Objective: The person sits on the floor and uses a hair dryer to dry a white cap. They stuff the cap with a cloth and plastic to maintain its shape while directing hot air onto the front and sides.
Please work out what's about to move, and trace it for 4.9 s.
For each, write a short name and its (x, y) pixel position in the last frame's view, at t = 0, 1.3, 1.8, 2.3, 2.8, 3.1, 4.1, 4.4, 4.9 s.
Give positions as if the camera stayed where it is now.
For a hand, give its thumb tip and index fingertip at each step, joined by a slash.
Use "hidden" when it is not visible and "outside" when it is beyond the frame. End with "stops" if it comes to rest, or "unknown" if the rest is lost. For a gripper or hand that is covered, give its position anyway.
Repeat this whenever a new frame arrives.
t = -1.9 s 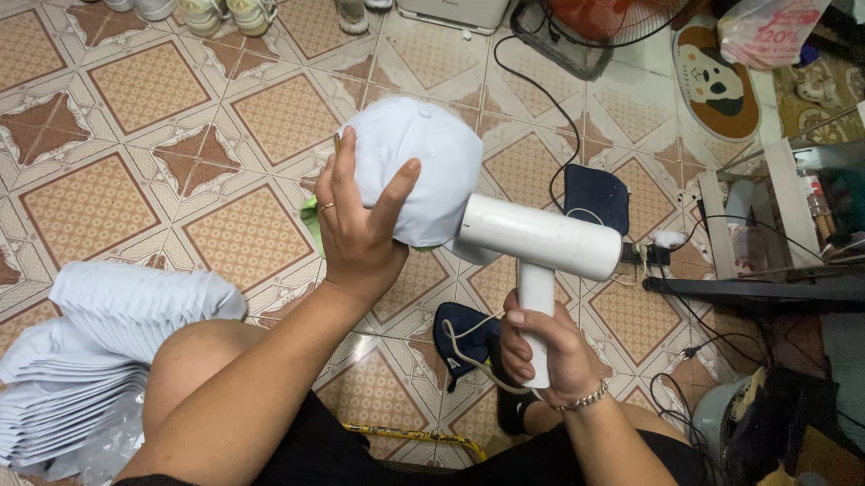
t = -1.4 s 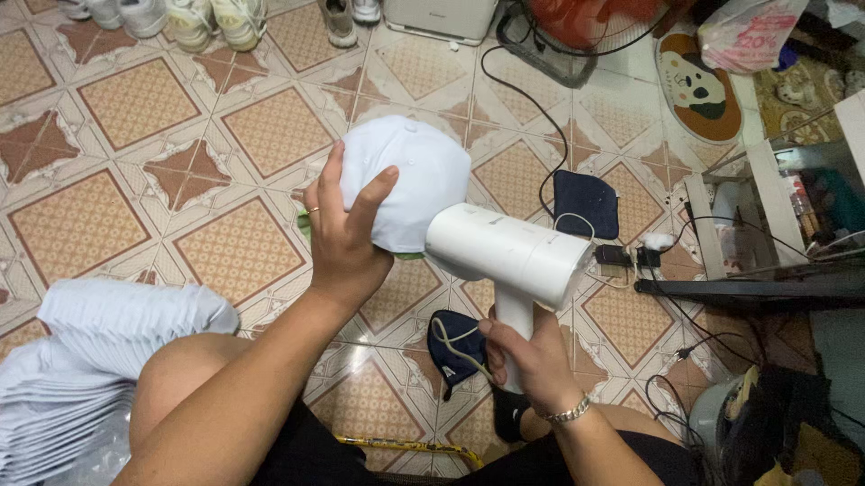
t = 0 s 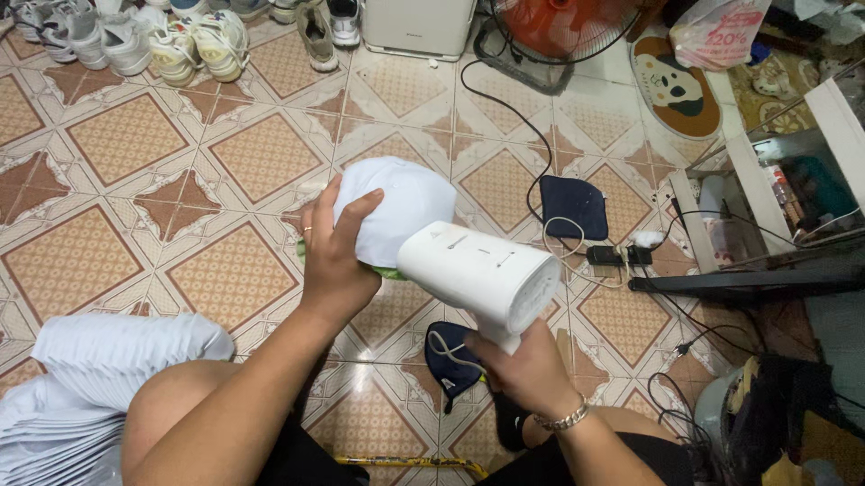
white cap with green sprout logo: (396, 211) (393, 210) (391, 206) (387, 204) (387, 205) (385, 198) (385, 205) (383, 202) (378, 200)
white hair dryer: (481, 277) (478, 275) (470, 280) (492, 256) (487, 252) (534, 232) (509, 246) (506, 248) (498, 243)
green plastic stuffing bundle with yellow tape: (384, 270) (302, 260) (298, 259) (396, 265) (399, 265) (392, 255) (404, 260) (402, 257) (398, 256)
left hand: (374, 252)/(381, 193) (380, 244)/(387, 192) (387, 244)/(388, 193) (372, 243)/(390, 190) (378, 244)/(389, 188) (361, 233)/(374, 177) (369, 239)/(395, 192) (365, 237)/(390, 189) (361, 238)/(387, 185)
right hand: (474, 337)/(483, 311) (469, 333)/(483, 303) (470, 335)/(477, 312) (476, 316)/(481, 290) (468, 304)/(479, 286) (502, 297)/(514, 293) (488, 309)/(499, 303) (492, 315)/(501, 307) (478, 309)/(486, 303)

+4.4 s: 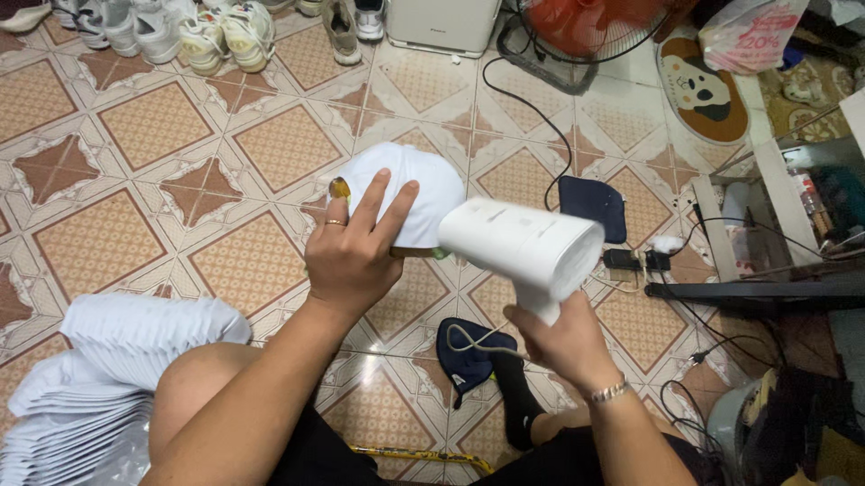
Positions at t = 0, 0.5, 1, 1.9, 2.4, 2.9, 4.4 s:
white hair dryer: (522, 248) (515, 243) (494, 262) (490, 269) (507, 234) (492, 250) (579, 220)
green plastic stuffing bundle with yellow tape: (419, 252) (415, 251) hidden hidden (417, 248) hidden (393, 244)
left hand: (383, 231)/(411, 184) (379, 232)/(408, 180) (377, 227)/(404, 178) (372, 227)/(378, 168) (374, 224)/(387, 168) (378, 226)/(388, 168) (396, 235)/(356, 156)
right hand: (505, 315)/(514, 307) (493, 308)/(500, 302) (485, 326)/(497, 300) (481, 319)/(489, 300) (487, 304)/(497, 299) (480, 314)/(485, 283) (536, 275)/(542, 280)

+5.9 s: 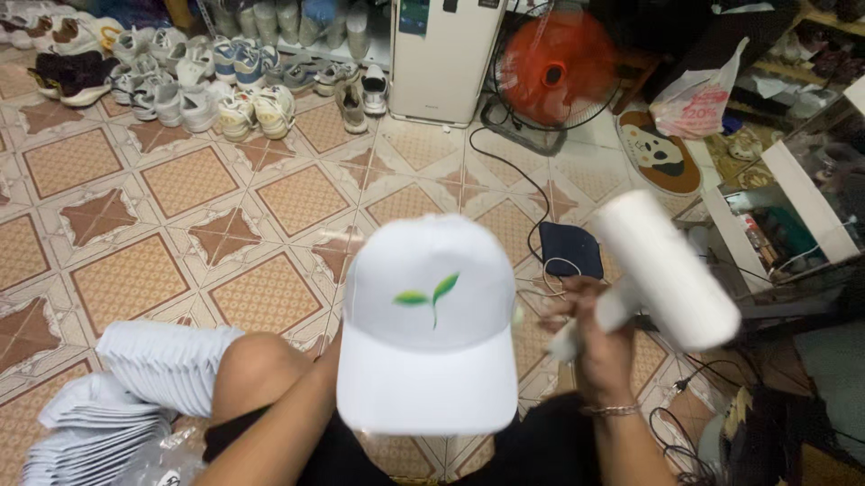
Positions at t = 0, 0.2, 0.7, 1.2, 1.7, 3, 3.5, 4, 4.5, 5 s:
white cap with green sprout logo: (428, 321) (433, 412) (446, 472) outside outside (471, 430) (423, 482) (491, 441) (475, 444) (476, 418)
white hair dryer: (655, 274) (800, 307) (692, 408) (580, 461) (580, 474) (616, 421) (590, 444) (603, 454) stops
left hand: (403, 299)/(398, 273) (398, 385)/(395, 353) (413, 462)/(422, 432) (419, 468)/(417, 433) (423, 472)/(418, 433) outside/(376, 425) outside (466, 483)/(476, 458) outside/(488, 480) outside/(475, 457)
right hand: (584, 292)/(577, 285) (674, 296)/(682, 305) (671, 461)/(681, 446) outside outside (618, 457)/(632, 444) (587, 453)/(589, 457) outside outside outside/(482, 451)

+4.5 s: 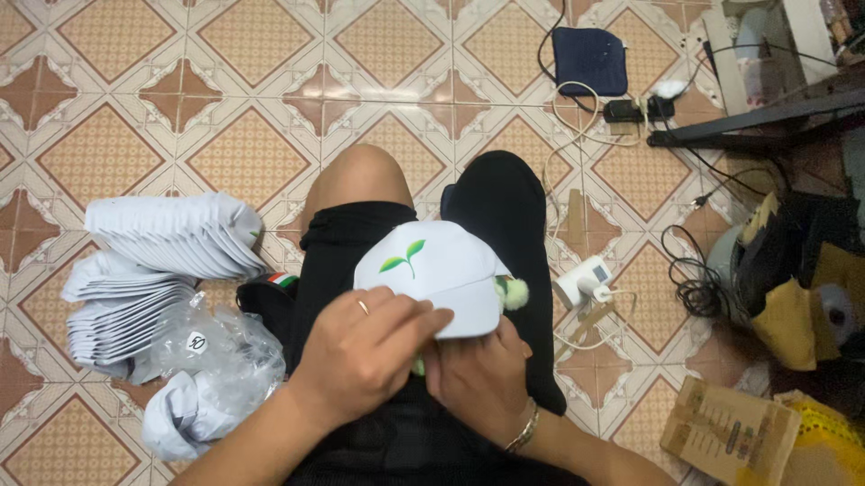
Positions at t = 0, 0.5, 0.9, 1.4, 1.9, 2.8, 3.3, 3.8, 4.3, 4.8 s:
white cap with green sprout logo: (430, 277) (432, 251) (420, 241) (406, 342) (407, 282) (437, 264) (446, 301) (445, 251) (440, 266) (432, 256)
navy and yellow cloth mitt: (449, 201) (449, 201) (449, 201) (449, 201) (449, 201) (446, 226) (687, 59) (540, 286) (536, 300) (539, 297)
green plastic stuffing bundle with yellow tape: (422, 362) (443, 337) (418, 306) hidden hidden hidden (486, 345) (473, 336) (476, 345) hidden
left hand: (423, 338)/(443, 309) (416, 334)/(430, 289) (414, 215)/(437, 212) (418, 331)/(410, 259) (388, 336)/(392, 238) (403, 292)/(410, 226) (412, 278)/(411, 227) (483, 253)/(488, 208) (480, 301)/(495, 249) (479, 309)/(495, 256)
right hand: (427, 342)/(437, 316) (434, 328)/(450, 283) (458, 280)/(464, 267) (620, 242)/(609, 239) (485, 119)/(488, 120) (445, 222)/(450, 213) (677, 97)/(738, 29) (508, 307)/(517, 260) (471, 282)/(481, 274) (443, 332)/(452, 270)

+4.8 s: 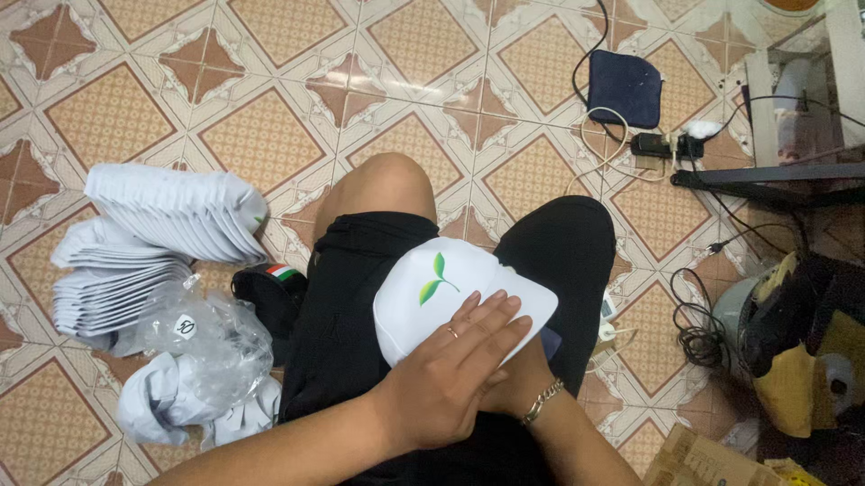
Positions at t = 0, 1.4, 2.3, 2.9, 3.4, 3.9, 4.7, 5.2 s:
white cap with green sprout logo: (453, 304) (456, 299) (443, 289) (455, 285) (424, 300) (496, 328) (456, 394) (451, 355)
white hair dryer: (605, 317) (605, 317) (605, 317) (605, 317) (596, 306) (601, 314) (609, 385) (581, 362)
navy and yellow cloth mitt: (546, 343) hidden (511, 303) (477, 318) (453, 329) hidden hidden hidden
green plastic stuffing bundle with yellow tape: hidden hidden (473, 376) (491, 373) (473, 371) hidden hidden hidden
left hand: (495, 368)/(521, 317) (469, 368)/(507, 306) (471, 347)/(488, 288) (472, 341)/(495, 284) (456, 387)/(405, 280) (466, 361)/(455, 294) (428, 410)/(428, 306) (429, 377)/(421, 271)
right hand: (445, 369)/(462, 305) (454, 371)/(448, 324) (479, 347)/(484, 315) (444, 315)/(452, 292) (598, 284)/(621, 287) (582, 325)/(600, 316) (603, 442)/(596, 412) (574, 412)/(577, 384)

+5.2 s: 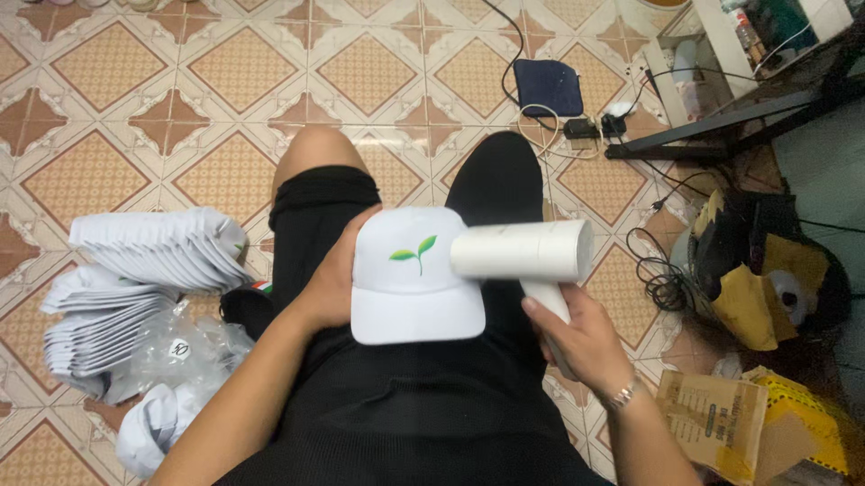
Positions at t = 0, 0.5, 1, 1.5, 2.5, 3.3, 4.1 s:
white cap with green sprout logo: (416, 275) (410, 271) (413, 275) (410, 254) (401, 262) stops
white hair dryer: (523, 258) (518, 266) (517, 270) (519, 250) (511, 251) (510, 251) (497, 212)
left hand: (401, 298)/(380, 208) (396, 287)/(380, 202) (396, 286)/(378, 204) (398, 296)/(416, 284) (382, 287)/(396, 279) (427, 295)/(432, 282) (428, 299)/(434, 285)
right hand: (527, 303)/(531, 292) (524, 318)/(528, 301) (523, 313)/(529, 297) (520, 295)/(526, 286) (513, 292)/(521, 281) (515, 296)/(522, 287) (497, 262)/(507, 252)

